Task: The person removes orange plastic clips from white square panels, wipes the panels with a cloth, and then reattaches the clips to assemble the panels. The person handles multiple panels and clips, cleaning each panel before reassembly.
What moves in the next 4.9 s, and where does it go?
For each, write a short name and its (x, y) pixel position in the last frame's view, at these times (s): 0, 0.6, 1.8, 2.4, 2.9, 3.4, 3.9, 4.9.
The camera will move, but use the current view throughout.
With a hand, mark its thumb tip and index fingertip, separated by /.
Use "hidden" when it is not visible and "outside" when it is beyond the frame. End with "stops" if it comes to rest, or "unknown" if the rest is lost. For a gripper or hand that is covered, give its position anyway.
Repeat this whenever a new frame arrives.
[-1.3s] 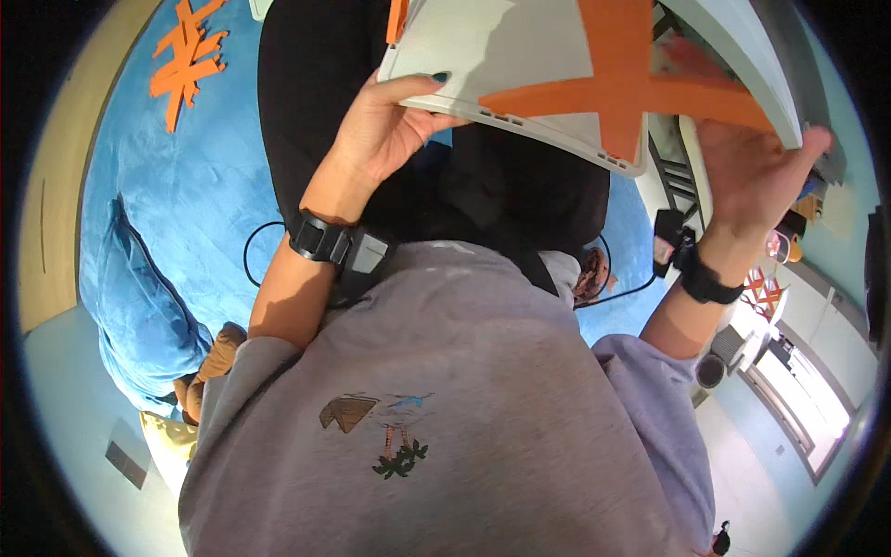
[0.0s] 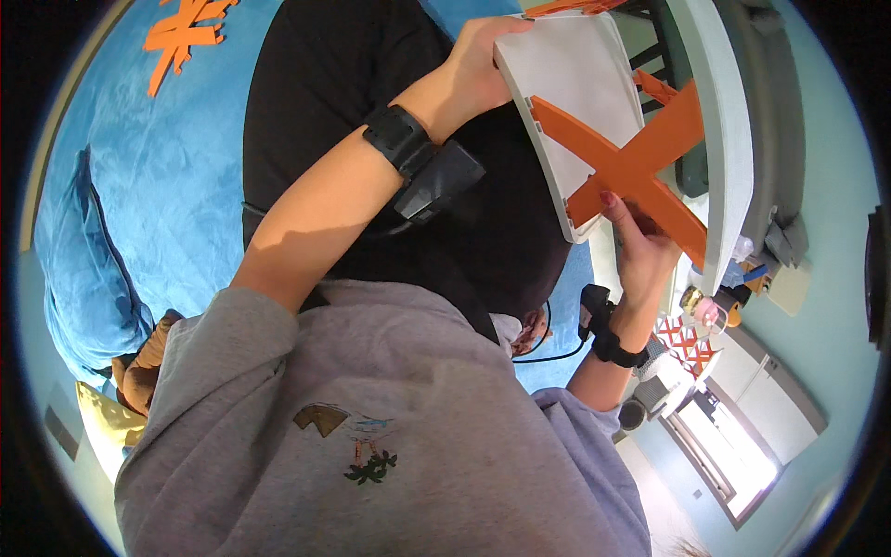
white panel rack with orange cross supports: (633, 146) (627, 140) (579, 85) (540, 64) (563, 67) (601, 109) (616, 105) (612, 103)
left hand: (537, 30)/(551, 28) (533, 56)/(509, 20) (468, 2)/(470, 7) (382, 65)/(400, 46) (440, 118)/(450, 97) outside (500, 43)/(513, 40) (495, 46)/(510, 37)
right hand: (607, 195)/(625, 181) (612, 199)/(634, 185) (679, 220)/(673, 203) (632, 126)/(649, 88) (636, 171)/(678, 142) (575, 213)/(585, 203) (590, 160)/(585, 158) (595, 167)/(599, 169)

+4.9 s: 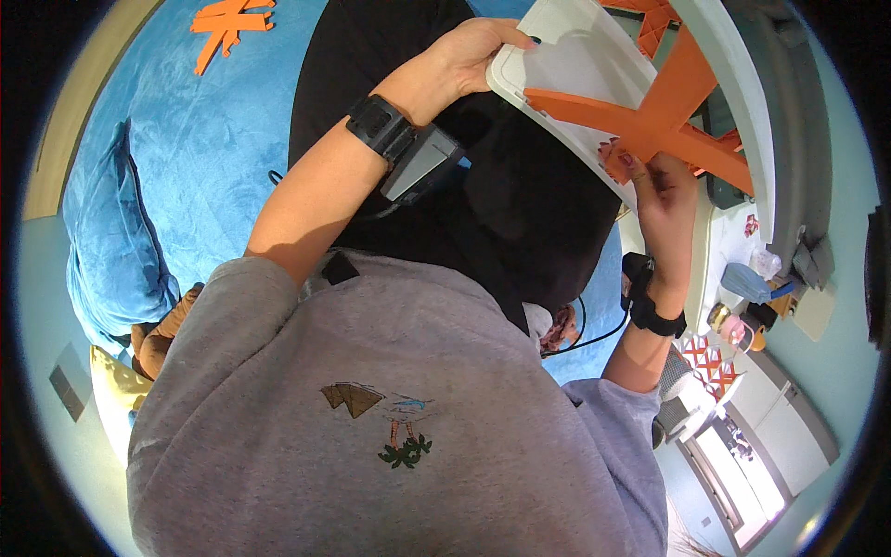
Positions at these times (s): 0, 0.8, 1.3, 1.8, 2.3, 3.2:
white panel rack with orange cross supports: (643, 100) (648, 89) (653, 82) (664, 87) (652, 99) (668, 143)
left hand: (534, 44)/(547, 38) (533, 59)/(549, 52) (550, 70)/(562, 52) (544, 74)/(558, 58) (539, 72)/(554, 55) (552, 110)/(567, 87)
right hand: (629, 160)/(632, 163) (637, 158)/(643, 153) (603, 147)/(605, 144) (584, 139)/(583, 137) (570, 149)/(569, 144) (784, 238)/(798, 221)

